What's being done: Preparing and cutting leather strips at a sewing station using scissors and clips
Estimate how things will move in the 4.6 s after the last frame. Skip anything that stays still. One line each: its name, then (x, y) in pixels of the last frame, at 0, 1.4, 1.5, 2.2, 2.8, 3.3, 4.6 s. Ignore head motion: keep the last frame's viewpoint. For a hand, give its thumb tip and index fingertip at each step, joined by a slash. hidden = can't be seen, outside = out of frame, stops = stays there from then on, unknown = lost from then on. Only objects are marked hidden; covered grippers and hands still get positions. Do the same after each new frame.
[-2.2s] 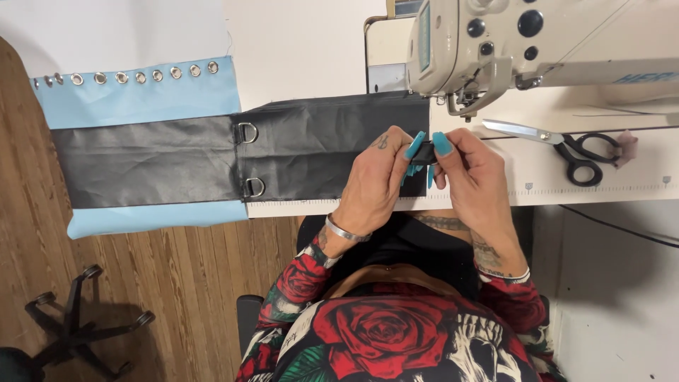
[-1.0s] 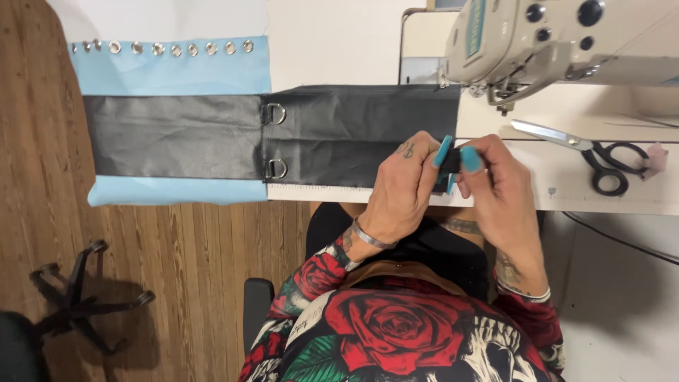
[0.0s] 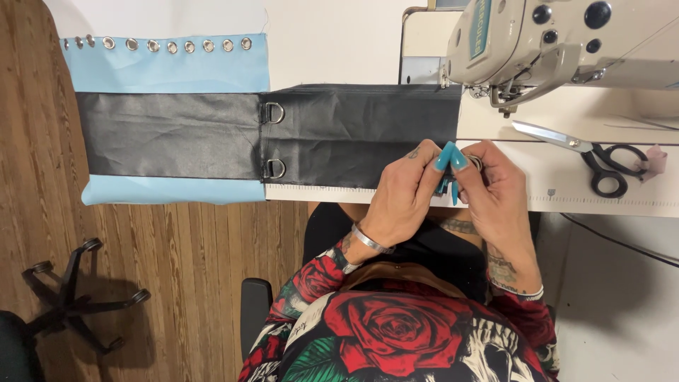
small black leather tab with metal D-ring: (450, 167) (446, 165) (446, 165) (446, 166) (397, 219) (434, 268) (466, 131)
left hand: (440, 155)/(440, 177) (430, 155)/(432, 175) (430, 155)/(432, 175) (430, 155)/(432, 175) (423, 232)/(420, 234) (490, 265)/(473, 274) (453, 114)/(451, 145)
right hand: (459, 157)/(454, 168) (464, 150)/(456, 171) (464, 150)/(456, 171) (466, 154)/(456, 173) (509, 199)/(511, 173) (475, 260)/(469, 238) (483, 123)/(463, 132)

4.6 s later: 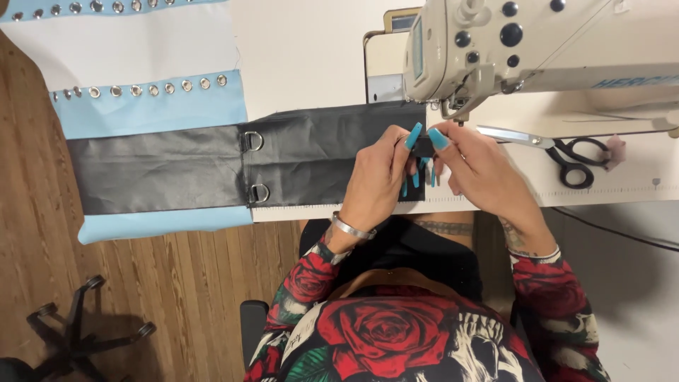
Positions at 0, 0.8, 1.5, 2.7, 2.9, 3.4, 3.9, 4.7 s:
small black leather tab with metal D-ring: (423, 147) (420, 145) (405, 120) (404, 121) (408, 123) (396, 120) (399, 122) (392, 107)
left hand: (407, 134)/(411, 161) (406, 134)/(406, 159) (407, 118)/(390, 121) (399, 157)/(373, 118) (390, 162)/(401, 122) (405, 155)/(410, 122) (405, 157)/(411, 121) (390, 146)/(398, 110)
right hand: (439, 138)/(425, 147) (435, 136)/(429, 142) (420, 121)/(423, 116) (419, 117)/(428, 120) (422, 114)/(427, 124) (441, 138)/(438, 126) (442, 155)/(421, 133) (428, 146)/(412, 125)

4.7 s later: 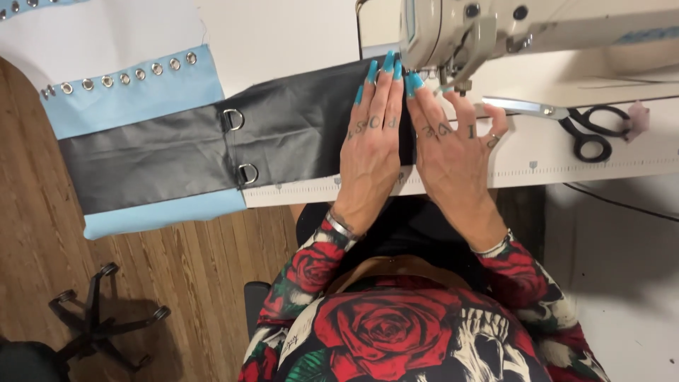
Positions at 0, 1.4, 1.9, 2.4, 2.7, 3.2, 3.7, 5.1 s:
black, blue and white leather panel with eyelets: (195, 153) (192, 155) (191, 155) (192, 155) (183, 169) (186, 108) (227, 40) (209, 41)
small black leather tab with metal D-ring: (389, 77) (389, 80) (389, 77) (389, 78) (356, 96) outside outside outside
left hand: (389, 121)/(397, 81) (387, 124)/(395, 81) (389, 124)/(397, 80) (386, 128)/(396, 83) (347, 139)/(362, 97) (338, 33)/outside outside (223, 119)/(181, 68)
right hand: (430, 119)/(412, 96) (426, 128)/(409, 101) (426, 126)/(408, 101) (426, 128)/(409, 102) (394, 142)/(377, 117) (363, 169)/(351, 151) (330, 202)/(332, 196) (423, 208)/(430, 192)

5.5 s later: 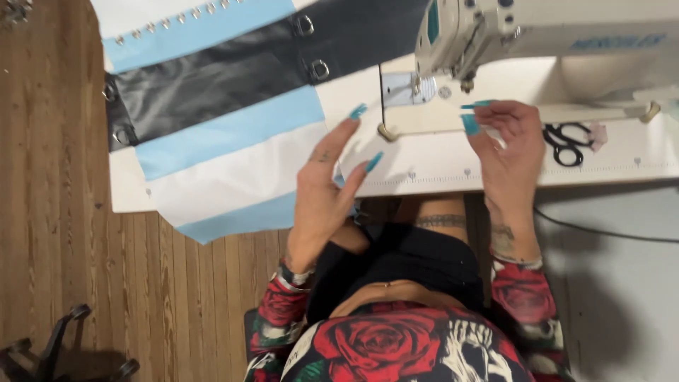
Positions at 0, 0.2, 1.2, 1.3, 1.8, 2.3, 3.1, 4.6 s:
left hand: (364, 169)/(354, 125) (385, 202)/(373, 166) (294, 194)/(300, 186) (293, 194)/(298, 186) (298, 195)/(302, 187) (305, 194)/(310, 187) (316, 198)/(321, 188) (277, 145)/(289, 158)
right hand: (468, 129)/(494, 107) (460, 153)/(487, 128) (363, 152)/(436, 94) (364, 146)/(438, 89) (385, 123)/(434, 85) (389, 132)/(441, 89) (382, 121)/(405, 89) (438, 126)/(416, 129)

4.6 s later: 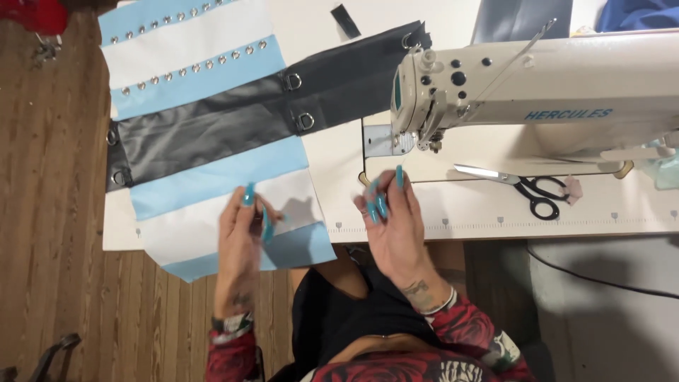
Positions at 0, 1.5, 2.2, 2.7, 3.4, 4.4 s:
left hand: (247, 189)/(259, 201) (422, 117)/(411, 118) (417, 124)/(427, 125) (381, 120)/(389, 108) (373, 123)/(378, 142) (406, 106)/(391, 104)
right hand: (400, 175)/(380, 176) (411, 152)/(406, 178) (428, 151)/(412, 178) (384, 220)/(382, 248) (483, 201)/(458, 206) (406, 158)/(394, 182)

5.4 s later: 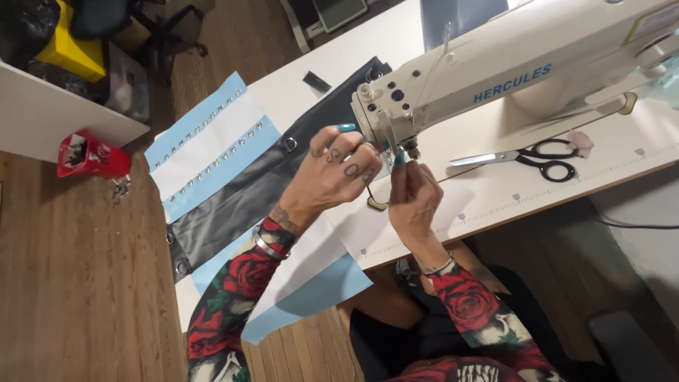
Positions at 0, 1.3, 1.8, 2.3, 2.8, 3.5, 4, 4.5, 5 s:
left hand: (373, 152)/(370, 162) (375, 154)/(369, 161) (373, 153)/(360, 165) (324, 200)/(309, 211) (336, 318)/(347, 311) (381, 210)/(386, 204) (372, 145)/(363, 156) (365, 133)/(369, 152) (375, 150)/(377, 155)
right hand: (398, 161)/(399, 190) (398, 160)/(394, 193) (422, 206)/(414, 203) outside (382, 210)/(368, 216) (513, 218)/(511, 239) (390, 177)/(395, 193) (395, 159)/(398, 178) (394, 192)/(396, 206)

